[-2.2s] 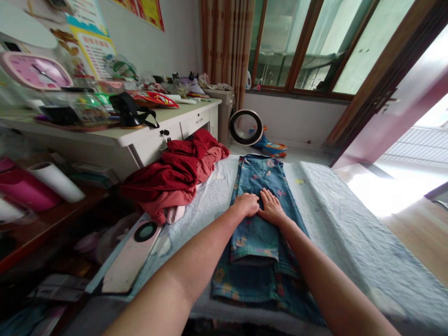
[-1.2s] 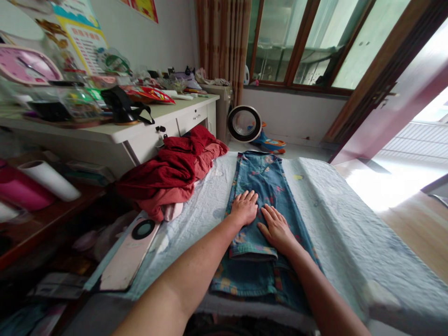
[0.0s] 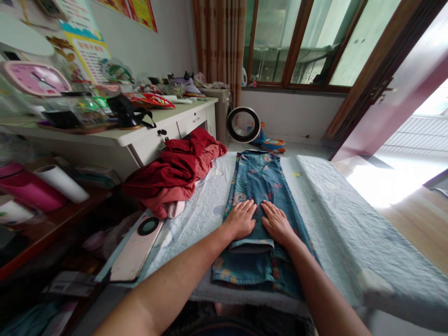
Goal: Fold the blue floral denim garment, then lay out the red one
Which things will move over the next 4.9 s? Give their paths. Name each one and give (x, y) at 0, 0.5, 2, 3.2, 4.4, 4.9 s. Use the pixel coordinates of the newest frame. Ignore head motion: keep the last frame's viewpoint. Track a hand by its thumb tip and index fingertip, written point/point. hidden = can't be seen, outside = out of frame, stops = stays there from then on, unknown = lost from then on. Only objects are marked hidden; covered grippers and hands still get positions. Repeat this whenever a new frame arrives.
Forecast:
left hand: (256, 220)/(257, 206) (255, 227)/(258, 214) (264, 241)/(266, 223) (270, 250)/(266, 222) (272, 250)/(268, 224) (272, 251)/(270, 226)
right hand: (264, 218)/(260, 205) (263, 217)/(260, 205) (267, 236)/(264, 219) (272, 238)/(268, 221) (277, 238)/(273, 221) (281, 243)/(280, 228)

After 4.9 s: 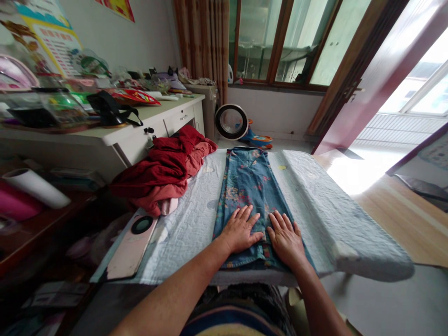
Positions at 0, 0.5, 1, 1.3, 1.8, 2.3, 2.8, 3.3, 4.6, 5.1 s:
left hand: (262, 236)/(259, 215) (262, 237)/(264, 223) (262, 237)/(264, 223) (262, 237)/(263, 223) (262, 237)/(264, 223) (262, 237)/(264, 223) (262, 237)/(264, 223) (262, 237)/(263, 223) (262, 237)/(263, 222) (261, 237)/(259, 215)
right hand: (270, 228)/(269, 215) (267, 226)/(263, 212) (273, 230)/(275, 217) (278, 229)/(279, 217) (267, 225)/(266, 213) (267, 226)/(266, 213) (268, 225)/(266, 213) (268, 225)/(267, 212) (272, 223)/(279, 210) (260, 227)/(263, 213)

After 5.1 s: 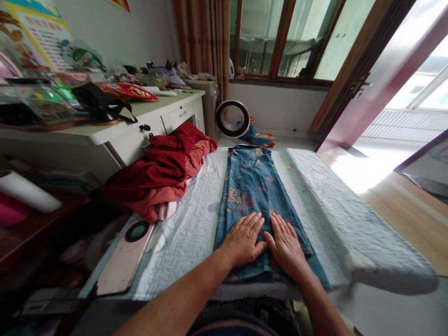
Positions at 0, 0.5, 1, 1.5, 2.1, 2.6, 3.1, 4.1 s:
left hand: (267, 245)/(265, 221) (266, 247)/(261, 218) (253, 243)/(248, 220) (260, 218)/(263, 207) (260, 224)/(259, 207) (261, 231)/(265, 214) (263, 236)/(267, 223) (268, 252)/(273, 244)
right hand: (266, 233)/(269, 217) (267, 233)/(265, 216) (267, 233)/(265, 216) (266, 233)/(265, 217) (265, 234)/(266, 216) (265, 234)/(266, 216) (266, 233)/(266, 218) (275, 236)/(270, 223)

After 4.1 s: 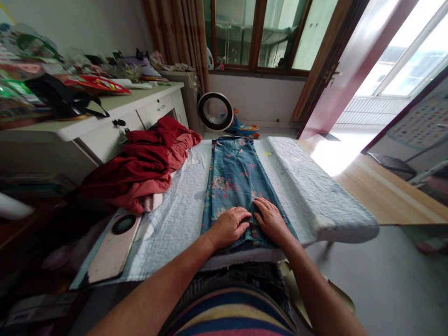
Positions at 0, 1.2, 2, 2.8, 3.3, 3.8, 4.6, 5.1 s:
left hand: (249, 225)/(254, 218) (251, 252)/(251, 226) (250, 246)/(252, 227) (245, 239)/(249, 232) (247, 236)/(247, 233) (246, 231)/(246, 232) (247, 233)/(248, 228) (246, 231)/(247, 227)
right hand: (256, 213)/(252, 202) (255, 240)/(250, 223) (254, 245)/(250, 224) (260, 236)/(257, 235) (256, 242)/(255, 235) (256, 246)/(253, 233) (255, 233)/(254, 233) (261, 244)/(253, 233)

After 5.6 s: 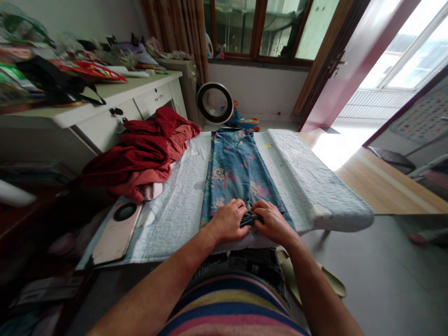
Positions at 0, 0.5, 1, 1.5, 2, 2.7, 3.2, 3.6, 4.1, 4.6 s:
left hand: (250, 228)/(247, 217) (248, 225)/(247, 217) (244, 222)/(245, 215) (250, 223)/(251, 215) (248, 216)/(250, 216) (250, 213)/(249, 210) (249, 210)/(251, 207) (246, 213)/(249, 200) (244, 220)/(245, 212) (246, 198)/(245, 200)
right hand: (257, 220)/(252, 221) (257, 219)/(252, 220) (258, 224)/(254, 219) (257, 219)/(251, 220) (282, 222)/(269, 214) (283, 207)/(281, 205) (281, 197)/(281, 203) (249, 213)/(249, 199) (248, 219)/(243, 209) (250, 216)/(241, 213)

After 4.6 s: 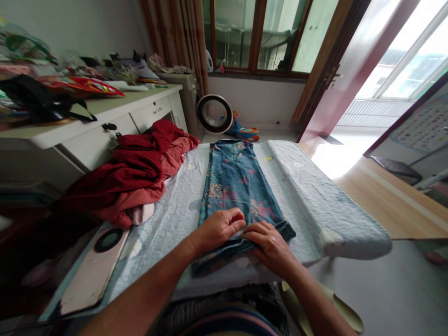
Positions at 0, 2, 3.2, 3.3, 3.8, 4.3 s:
blue floral denim garment: (239, 199) (232, 170) (233, 171) stops
left hand: (246, 225)/(245, 226) (217, 175)/(223, 178) (213, 176)/(214, 173) (214, 177)/(214, 172) (212, 174)/(214, 160) (251, 183)/(249, 173)
right hand: (251, 245)/(241, 241) (246, 171)/(247, 174) (234, 161)/(234, 155) (230, 168)/(231, 161) (251, 160)/(252, 156) (254, 160)/(257, 162)

